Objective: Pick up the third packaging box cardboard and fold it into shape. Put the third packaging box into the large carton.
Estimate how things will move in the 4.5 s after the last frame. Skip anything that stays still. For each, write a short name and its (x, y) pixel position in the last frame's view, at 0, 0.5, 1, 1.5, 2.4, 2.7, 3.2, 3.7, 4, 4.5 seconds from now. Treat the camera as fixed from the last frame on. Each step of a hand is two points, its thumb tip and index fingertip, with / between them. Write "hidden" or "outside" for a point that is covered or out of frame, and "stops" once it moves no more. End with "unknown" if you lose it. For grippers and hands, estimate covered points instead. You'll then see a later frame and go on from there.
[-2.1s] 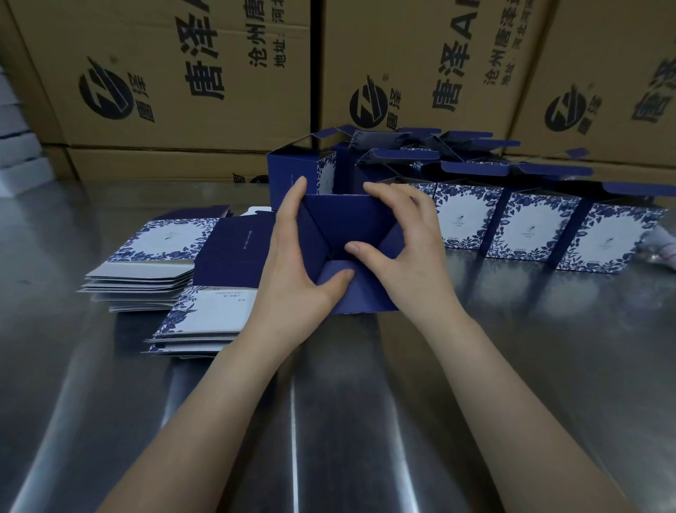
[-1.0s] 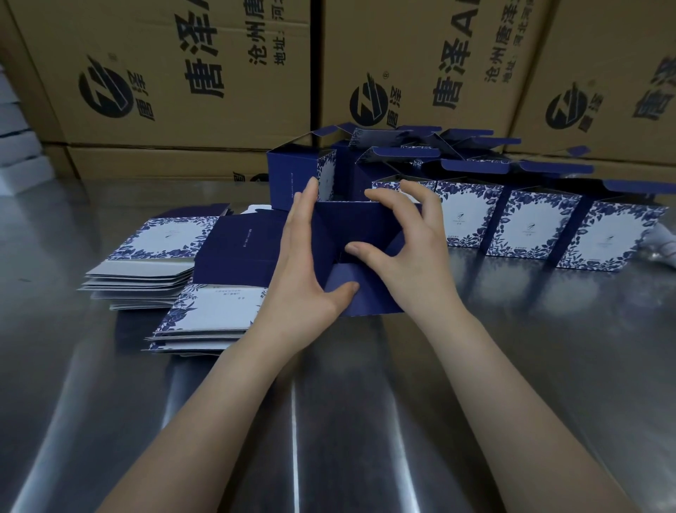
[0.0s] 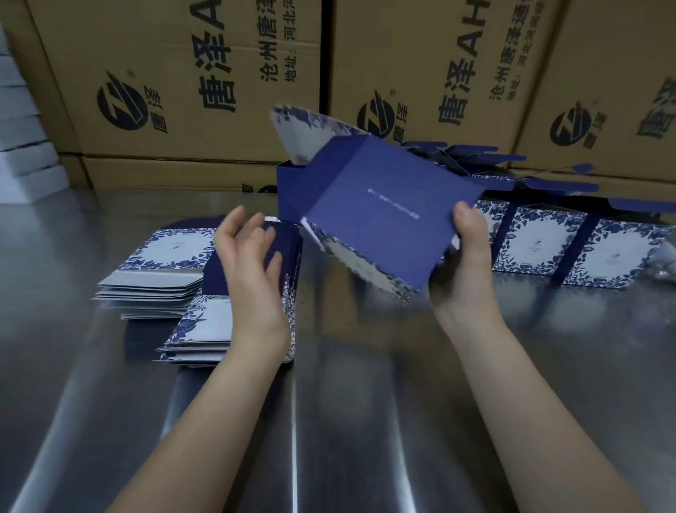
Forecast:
navy and white floral packaging box: (378, 212) (351, 215) (352, 232) (353, 236) (362, 249) (360, 245) stops
left hand: (260, 225)/(253, 207) (306, 243)/(328, 242) (303, 242)/(300, 226) (315, 243)/(306, 229) (310, 242)/(328, 229) (309, 239)/(337, 243) (308, 239)/(310, 215) (308, 241)/(319, 222) (306, 239)/(310, 221) (307, 248)/(315, 220)
right hand: (449, 207)/(439, 199) (428, 220)/(401, 223) (428, 247)/(397, 240) (404, 247)/(387, 215) (345, 242)/(344, 235) (344, 255)/(341, 261) (337, 253)/(347, 266) (332, 274)/(336, 268) (338, 272)/(341, 275) (331, 243)/(330, 237)

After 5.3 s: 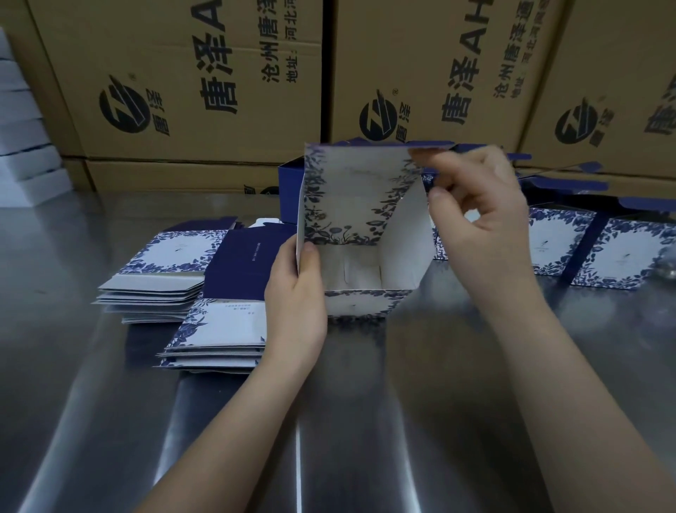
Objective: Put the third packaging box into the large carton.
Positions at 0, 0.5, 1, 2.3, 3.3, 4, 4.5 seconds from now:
navy and white floral packaging box: (359, 243) (359, 252) (364, 300) stops
left hand: (307, 245)/(324, 231) (315, 242)/(308, 196) (325, 247)/(349, 236) (309, 253)/(313, 206) (314, 271)/(330, 246) (304, 257)/(322, 236) (307, 267)/(321, 238)
right hand: (437, 191)/(415, 156) (419, 180)/(412, 136) (385, 224)/(412, 164) (392, 265)/(372, 239) (396, 279)/(385, 252) (396, 265)/(383, 242) (398, 271)/(387, 254)

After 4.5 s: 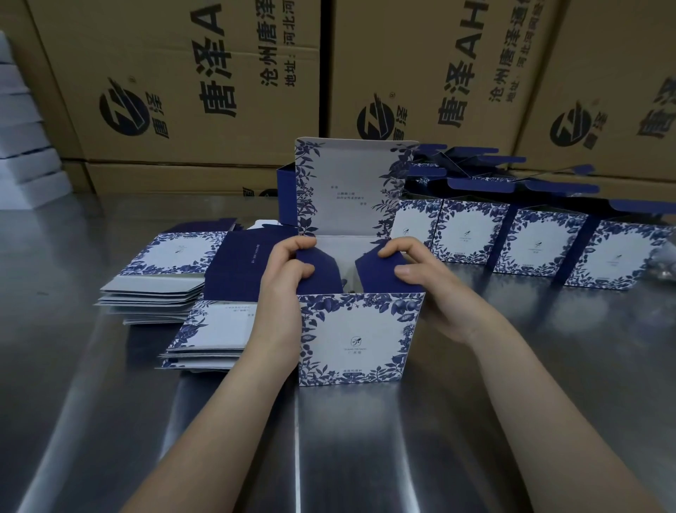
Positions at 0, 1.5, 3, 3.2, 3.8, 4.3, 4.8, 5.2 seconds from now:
navy and white floral packaging box: (357, 304) (358, 300) (355, 285) (353, 283) stops
left hand: (305, 268)/(319, 240) (298, 249)/(295, 212) (350, 262)/(317, 223) (336, 259)/(320, 219) (335, 266)/(345, 250) (345, 265)/(351, 254) (342, 262)/(344, 254) (339, 262)/(343, 250)
right hand: (394, 273)/(383, 256) (403, 247)/(403, 207) (381, 269)/(380, 252) (379, 266)/(379, 246) (373, 264)/(374, 256) (365, 264)/(367, 255) (354, 265)/(356, 251) (365, 263)/(368, 251)

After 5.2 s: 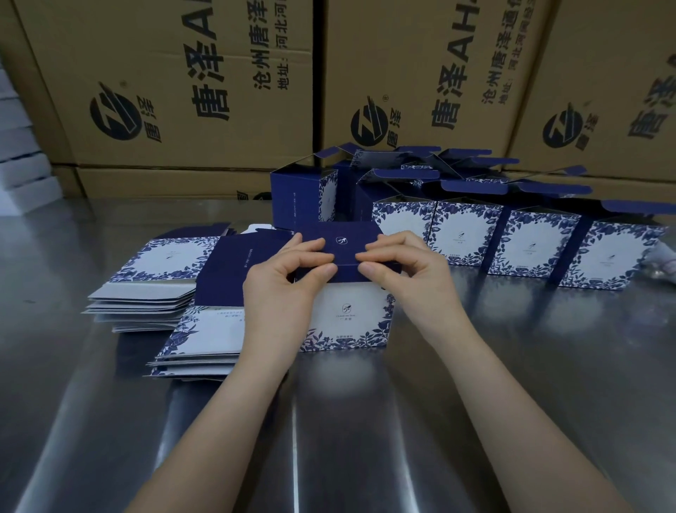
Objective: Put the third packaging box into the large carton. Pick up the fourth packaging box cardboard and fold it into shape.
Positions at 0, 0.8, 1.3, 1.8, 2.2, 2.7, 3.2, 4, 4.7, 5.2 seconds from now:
navy and white floral packaging box: (344, 286) (342, 285) (341, 282) (350, 274) (430, 262) (491, 253) (513, 244) (526, 239) stops
navy and white floral packaging box cardboard: (220, 282) (220, 282) (220, 282) (220, 282) (220, 282) (220, 282) (220, 282) (220, 282) (223, 279) (260, 280)
left hand: (332, 267)/(336, 255) (319, 268)/(325, 256) (313, 264)/(322, 248) (321, 264)/(316, 233) (351, 305)/(368, 305) (358, 322)/(370, 326) (357, 325)/(368, 326) (275, 261)/(291, 243) (284, 306)/(261, 291) (320, 293)/(307, 283)
right hand: (358, 268)/(360, 255) (375, 266)/(373, 248) (379, 263)/(373, 254) (336, 273)/(336, 255) (414, 250)/(416, 235) (483, 242)/(494, 233) (512, 229)/(523, 215) (373, 278)/(363, 262) (332, 321)/(316, 321) (342, 270)/(325, 273)

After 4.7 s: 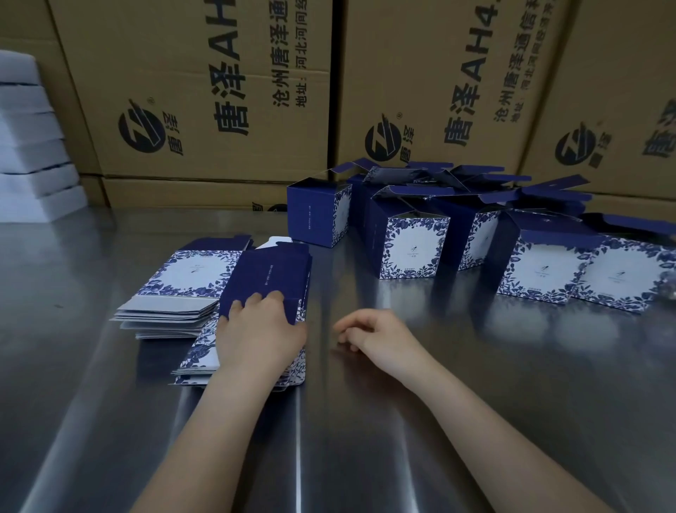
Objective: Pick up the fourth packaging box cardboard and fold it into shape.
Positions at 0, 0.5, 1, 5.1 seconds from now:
navy and white floral packaging box cardboard: (243, 290) (281, 292) (336, 290) (350, 273)
left hand: (302, 318)/(278, 302) (338, 306)/(325, 296) (324, 278)/(326, 261) (286, 245)/(342, 243)
right hand: (347, 334)/(332, 333) (359, 284)/(342, 286) (389, 293)/(372, 276) (405, 247)/(400, 218)

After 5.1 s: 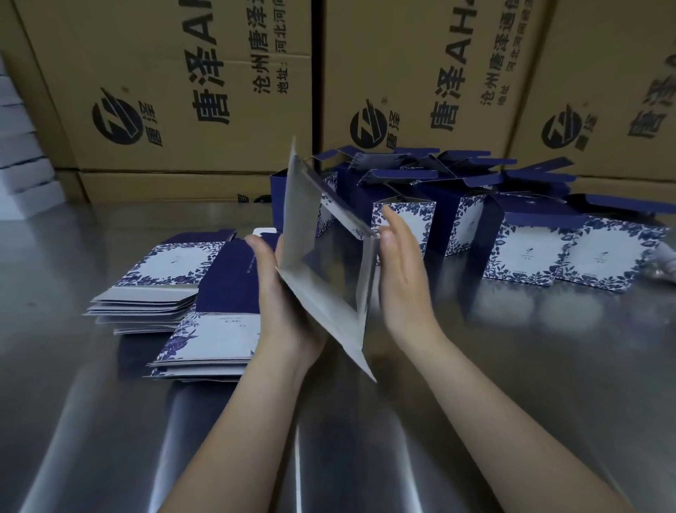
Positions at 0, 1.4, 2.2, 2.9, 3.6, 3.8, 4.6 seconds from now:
navy and white floral packaging box cardboard: (327, 259) (323, 225) (364, 223) (367, 226) (360, 231) (362, 235) (363, 242)
left hand: (261, 233)/(322, 230) (267, 234)/(286, 241) (318, 242)/(315, 229) (323, 241)/(317, 230) (319, 252)/(297, 216) (323, 255)/(300, 212) (330, 267)/(317, 214)
right hand: (383, 231)/(380, 202) (394, 229)/(362, 209) (417, 227)/(421, 201) (409, 231)/(415, 225) (390, 243)/(421, 209) (385, 239)/(396, 196) (404, 232)/(405, 185)

